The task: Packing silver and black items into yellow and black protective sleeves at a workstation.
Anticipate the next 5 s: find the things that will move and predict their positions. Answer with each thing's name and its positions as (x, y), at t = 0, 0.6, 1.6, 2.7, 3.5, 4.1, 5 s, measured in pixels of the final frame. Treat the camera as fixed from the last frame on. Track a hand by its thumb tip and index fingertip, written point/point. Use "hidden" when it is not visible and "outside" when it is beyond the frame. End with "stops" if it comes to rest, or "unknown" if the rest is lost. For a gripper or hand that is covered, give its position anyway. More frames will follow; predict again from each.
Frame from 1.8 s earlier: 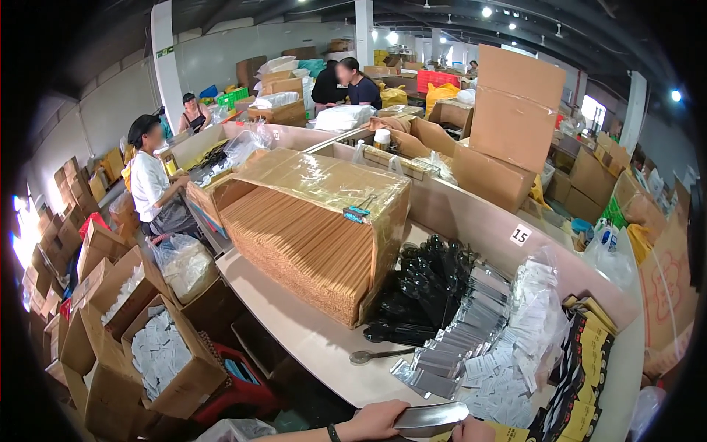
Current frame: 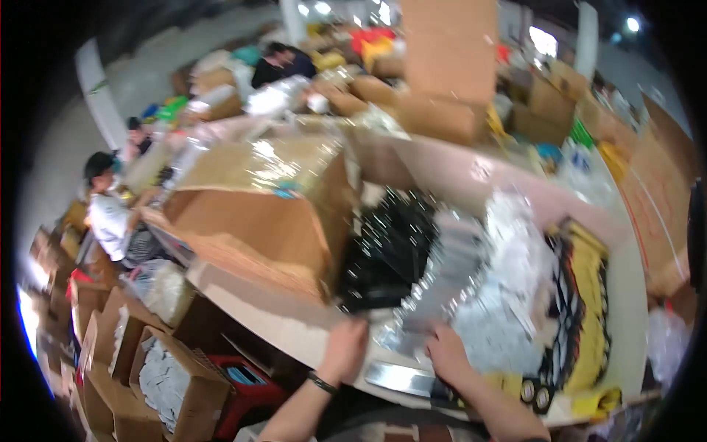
metal loading scoop: (402, 379) (402, 379) (402, 379) (402, 379) (402, 379) (395, 374) (473, 395)
yellow and black sleeve: (493, 391) (493, 391) (493, 391) (493, 391) (484, 391) (488, 391) (579, 360)
black plastic spoon: (367, 320) (377, 341) (397, 379) (397, 379) (397, 379) hidden hidden
wooden chopsticks: hidden hidden (281, 212) (254, 220) (395, 367) (425, 373) hidden
silver foil packet: (418, 331) (394, 371) (402, 376) (402, 376) hidden hidden hidden
left hand: (362, 338)/(361, 334) (369, 343)/(368, 341) (298, 220)/(264, 205) (251, 228)/(252, 218) (397, 370)/(375, 357) (414, 393)/(411, 362) (428, 426)/(441, 410)
right hand: (425, 346)/(427, 342) (405, 380)/(399, 368) (422, 398)/(412, 382) (429, 411)/(421, 391) (422, 405)/(424, 384) (428, 403)/(426, 382) (450, 400)/(460, 388)

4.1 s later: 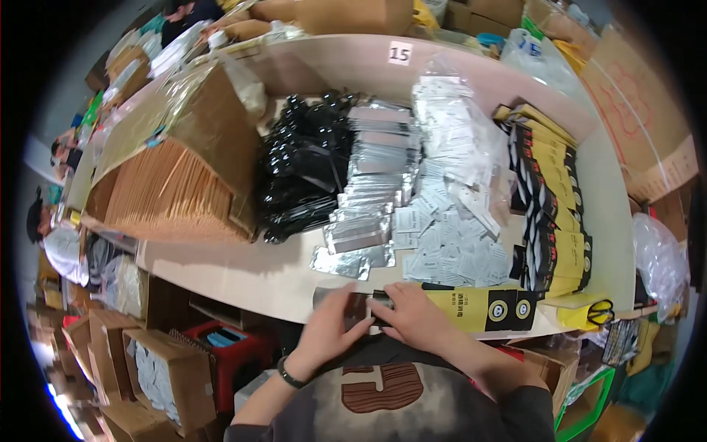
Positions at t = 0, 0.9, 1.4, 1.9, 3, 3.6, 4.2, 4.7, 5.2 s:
metal loading scoop: (342, 303) (438, 314) (367, 311) (364, 312) (331, 319) stops
yellow and black sleeve: (455, 307) (560, 264) (560, 264) (560, 264) hidden hidden hidden hidden hidden
yellow and black sleeve: hidden (491, 304) (472, 305) (444, 316) stops
black plastic spoon: hidden hidden hidden hidden hidden (313, 219) (298, 246) (347, 311) (336, 302)
silver foil packet: hidden hidden hidden hidden (352, 250) (361, 234) (353, 257) (354, 310) (347, 299)
left hand: (368, 322)/(356, 285) (394, 358)/(405, 336) (337, 336)/(335, 308) (359, 336)/(354, 293) (301, 262)/(301, 246) (307, 220)/(304, 217) (290, 266)/(290, 258) (329, 314)/(328, 309) (185, 190)/(185, 191)
right hand: (389, 329)/(379, 306) (413, 323)/(421, 307) (404, 312)/(415, 311) (485, 223)/(487, 221) (372, 253)/(370, 246) (373, 256)/(370, 248) (366, 259)/(365, 254) (369, 312)/(365, 299) (378, 322)/(365, 308)

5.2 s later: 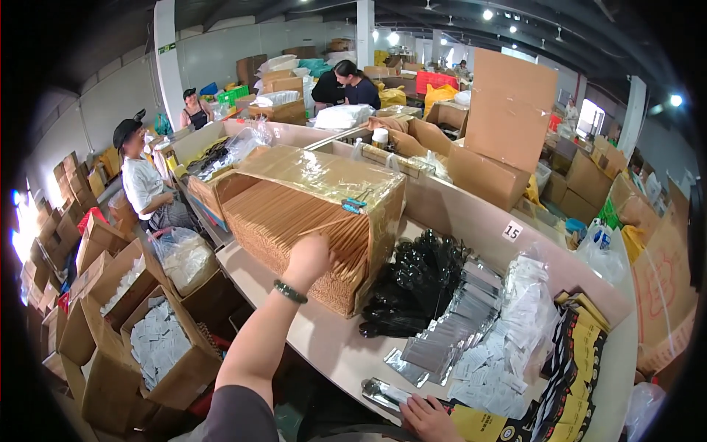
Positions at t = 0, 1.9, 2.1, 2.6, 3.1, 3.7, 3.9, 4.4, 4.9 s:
metal loading scoop: (387, 396) (407, 403) (438, 401) (458, 415) (413, 410) (402, 402) (401, 404) (395, 399) (395, 399)
yellow and black sleeve: (473, 424) (493, 422) (538, 407) (575, 386) (575, 386) (575, 386) (575, 386) hidden hidden
yellow and black sleeve: hidden hidden hidden (501, 432) (489, 438) (477, 421) stops
left hand: (327, 248)/(325, 248) (397, 407)/(404, 389) (398, 405)/(401, 392) (422, 440)/(428, 432) (375, 420)/(386, 398) (380, 412)/(391, 383) (376, 409)/(385, 384) (363, 388)/(368, 372) (392, 338)/(397, 328)
right hand: (408, 422)/(405, 408) (414, 427)/(416, 412) (473, 407)/(485, 407) (442, 427)/(455, 418) (443, 420)/(449, 423) (508, 378)/(509, 380) (513, 387)/(514, 385) (465, 379)/(466, 371) (422, 373)/(424, 371)

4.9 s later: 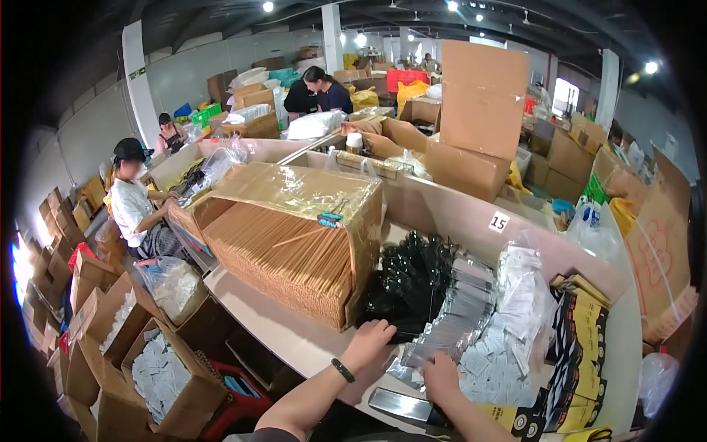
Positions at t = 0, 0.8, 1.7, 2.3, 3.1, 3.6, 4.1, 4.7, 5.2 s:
metal loading scoop: (401, 406) (401, 406) (401, 406) (401, 406) (401, 406) (401, 406) (401, 406) (397, 391) (412, 398)
yellow and black sleeve: (489, 418) (489, 418) (489, 418) (489, 418) (489, 418) (479, 416) (480, 416) (482, 422) (528, 401)
black plastic spoon: (393, 335) (384, 346) (400, 403) (400, 403) (400, 403) (400, 403) hidden hidden hidden
wooden chopsticks: hidden hidden (318, 252) (307, 223) (285, 228) (402, 401) (396, 390) hidden hidden
silver foil packet: (420, 356) (396, 395) (408, 402) (408, 402) (408, 402) hidden hidden hidden hidden
left hand: (388, 342)/(391, 331) (371, 358)/(375, 350) (316, 268)/(314, 264) (312, 238)/(307, 228) (274, 240)/(276, 232) (382, 400)/(381, 396) (397, 397)/(377, 376) (399, 405)/(402, 391) (385, 398)/(392, 384)
right hand: (424, 373)/(425, 370) (404, 399)/(400, 383) (415, 427)/(413, 411) (425, 429)/(421, 413) (428, 431)/(420, 415) (419, 427)/(410, 413) (414, 423)/(424, 408) (410, 418)/(415, 405) (442, 410)/(451, 404)

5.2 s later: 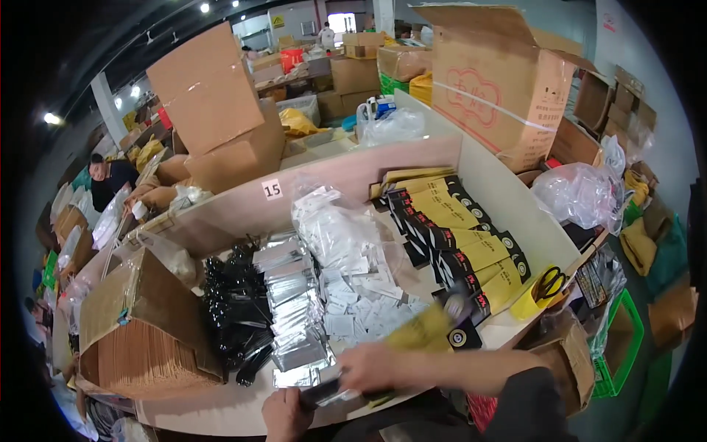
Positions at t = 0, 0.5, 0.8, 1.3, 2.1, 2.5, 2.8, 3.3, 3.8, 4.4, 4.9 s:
metal loading scoop: (323, 393) (376, 371) (341, 395) (327, 404) (330, 415) (334, 403) (331, 401) (328, 403) (316, 401) stops
yellow and black sleeve: (418, 331) (482, 280) (482, 280) hidden hidden hidden hidden hidden hidden hidden hidden
yellow and black sleeve: (442, 345) (437, 353) (431, 357) (405, 369) stops
pile of filled yellow and black sleeves: (455, 238) (455, 238) (455, 238) (455, 238) (436, 204) (443, 224) stops
black plastic spoon: hidden hidden hidden hidden hidden hidden hidden hidden hidden (255, 352) (281, 359)
silver foil packet: hidden hidden hidden hidden hidden hidden hidden (298, 355) (298, 355) (298, 352) (319, 400)
small white packet: hidden hidden hidden hidden hidden hidden (388, 281) (361, 321) (318, 348) (316, 375) (315, 398)
left hand: (309, 407)/(300, 394) (368, 415)/(359, 396) (334, 425)/(319, 409) (335, 424)/(309, 391) (332, 430)/(314, 405) (335, 420)/(319, 393) (337, 416)/(315, 387) (337, 414)/(314, 387) (272, 375)/(260, 360) (256, 350)/(251, 350) (271, 375)/(270, 367)
right hand: (351, 388)/(355, 377) (380, 395)/(383, 376) (375, 385)/(390, 381) (394, 344)/(398, 334) (463, 244)/(456, 193) (435, 269)/(424, 259) (396, 290)/(399, 287) (367, 329)/(369, 327) (329, 352)/(329, 345) (319, 359)/(318, 353) (326, 399)/(318, 390)

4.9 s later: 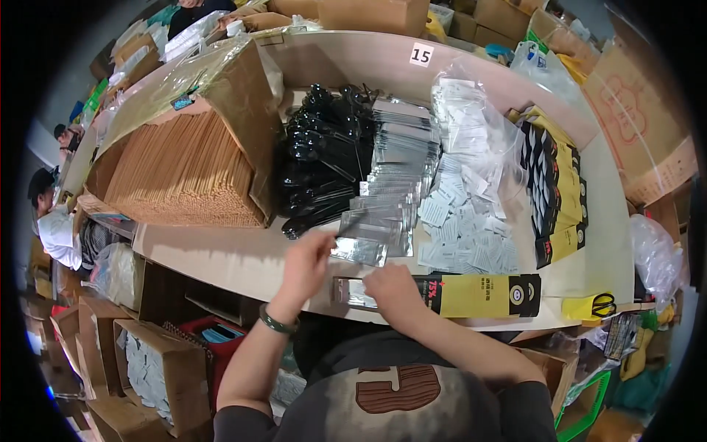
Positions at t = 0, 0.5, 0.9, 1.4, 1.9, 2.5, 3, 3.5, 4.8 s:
metal loading scoop: (360, 293) (360, 293) (360, 293) (360, 293) (360, 293) (376, 286) (379, 276) (400, 265) (373, 298)
yellow and black sleeve: (468, 296) (468, 296) (468, 296) (468, 296) (473, 302) (469, 297) (475, 306) (546, 250) (563, 254)
yellow and black sleeve: hidden hidden hidden hidden (503, 283) (503, 283) (503, 283) (503, 283) (473, 287)
black plastic spoon: (347, 229) (365, 293) (366, 288) (366, 288) (366, 288) hidden hidden hidden hidden
wooden chopsticks: hidden hidden (216, 162) (217, 231) (369, 277) (379, 280) hidden hidden hidden
left hand: (327, 241)/(330, 232) (342, 285)/(344, 273) (215, 173)/(214, 169) (221, 255)/(226, 257) (345, 284)/(328, 281) (365, 281)/(348, 273) (400, 302)/(394, 272) (363, 300)/(351, 286) (355, 317)/(362, 280)
right hand: (371, 294)/(368, 281) (402, 316)/(389, 296) (384, 322)/(376, 295) (406, 325)/(394, 300) (401, 310)/(398, 289) (395, 314)/(397, 288) (401, 310)/(402, 289) (478, 261)/(486, 250) (393, 292)/(401, 293)

